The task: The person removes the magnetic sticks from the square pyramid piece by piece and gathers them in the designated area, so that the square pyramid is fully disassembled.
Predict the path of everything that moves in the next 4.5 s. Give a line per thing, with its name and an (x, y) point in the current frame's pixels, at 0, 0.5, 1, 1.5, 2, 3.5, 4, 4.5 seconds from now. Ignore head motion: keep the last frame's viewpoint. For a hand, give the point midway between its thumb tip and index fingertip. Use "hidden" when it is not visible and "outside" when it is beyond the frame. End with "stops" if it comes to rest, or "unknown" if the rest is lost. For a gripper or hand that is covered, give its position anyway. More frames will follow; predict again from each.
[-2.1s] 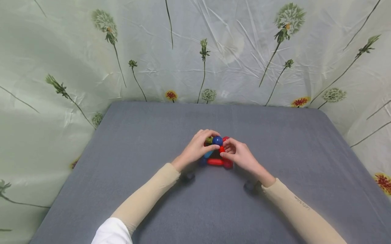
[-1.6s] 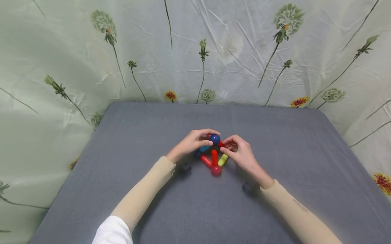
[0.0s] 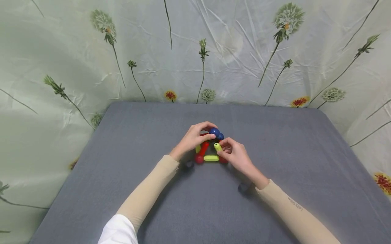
dark blue magnetic ball: (214, 133) (215, 135) (198, 124) stops
red magnetic ball: (196, 146) (197, 142) (198, 138) stops
red magnetic stick: (203, 143) (204, 141) (205, 138) (205, 138) (205, 138) (171, 124) stops
red magnetic stick: (204, 148) (203, 151) (203, 151) (203, 151) (203, 151) (203, 151) (203, 148) (174, 129)
left hand: (216, 134) (214, 134) (197, 123) (195, 121) (203, 137) (199, 146) (203, 149) (173, 131)
right hand: (217, 149) (217, 142) stops

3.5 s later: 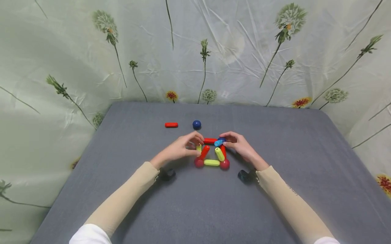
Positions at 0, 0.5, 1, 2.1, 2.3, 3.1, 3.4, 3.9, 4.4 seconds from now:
red magnetic stick: (205, 152) (204, 148) (175, 130) (172, 128) stops
yellow-green magnetic stick: (219, 154) (219, 154) (219, 154) (214, 155) (209, 149) (173, 133) stops
light blue magnetic stick: (219, 143) (219, 143) (219, 143) (219, 143) (219, 143) (219, 143) (219, 143) (216, 140) (177, 136)
left hand: (200, 146) (204, 150) (174, 131) (211, 155) (205, 151) (166, 131) (198, 138) (212, 139) (171, 135)

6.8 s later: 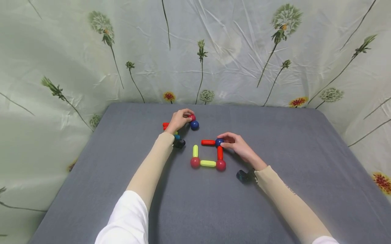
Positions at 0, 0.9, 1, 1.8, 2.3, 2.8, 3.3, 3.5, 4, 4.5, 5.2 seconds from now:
red magnetic ball: (195, 163) (195, 163) (195, 163) (195, 163) (195, 163) (195, 163) (195, 163) (196, 162) (199, 143) (199, 133) (199, 133)
red magnetic stick: (208, 142) (209, 143) (209, 143) (173, 141) stops
yellow-green magnetic stick: (195, 151) (195, 151) (195, 151) (195, 151) (195, 151) (179, 142) (173, 145) (169, 145) stops
left hand: (191, 116) (206, 143) (206, 143) (167, 140) (196, 150) (177, 143) (176, 147) (194, 163) (200, 145) (197, 132) (211, 166)

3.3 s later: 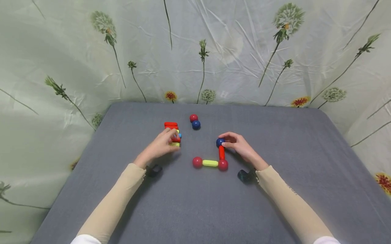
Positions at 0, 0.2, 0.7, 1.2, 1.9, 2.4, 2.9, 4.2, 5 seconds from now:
dark blue magnetic ball: (221, 142) (221, 142) (220, 143) (221, 142) (220, 143) (221, 142) (225, 146) (227, 149) (227, 149)
red magnetic ball: (197, 162) (197, 162) (200, 142) (201, 133) stops
red magnetic ball: (223, 165) (223, 165) (223, 165) (223, 165) (223, 165) (223, 165) (206, 157) (203, 138) (202, 138)
yellow-green magnetic stick: (210, 163) (210, 163) (210, 163) (210, 163) (212, 162) (178, 148) (176, 148) (172, 148) (172, 148)
left hand: (177, 146) (195, 162) (201, 144) (198, 131) (213, 166) (177, 149) (182, 148) (202, 137) (216, 152)
right hand: (219, 141) (219, 141) (219, 141) (219, 141) (219, 141) (219, 142) (224, 145) stops

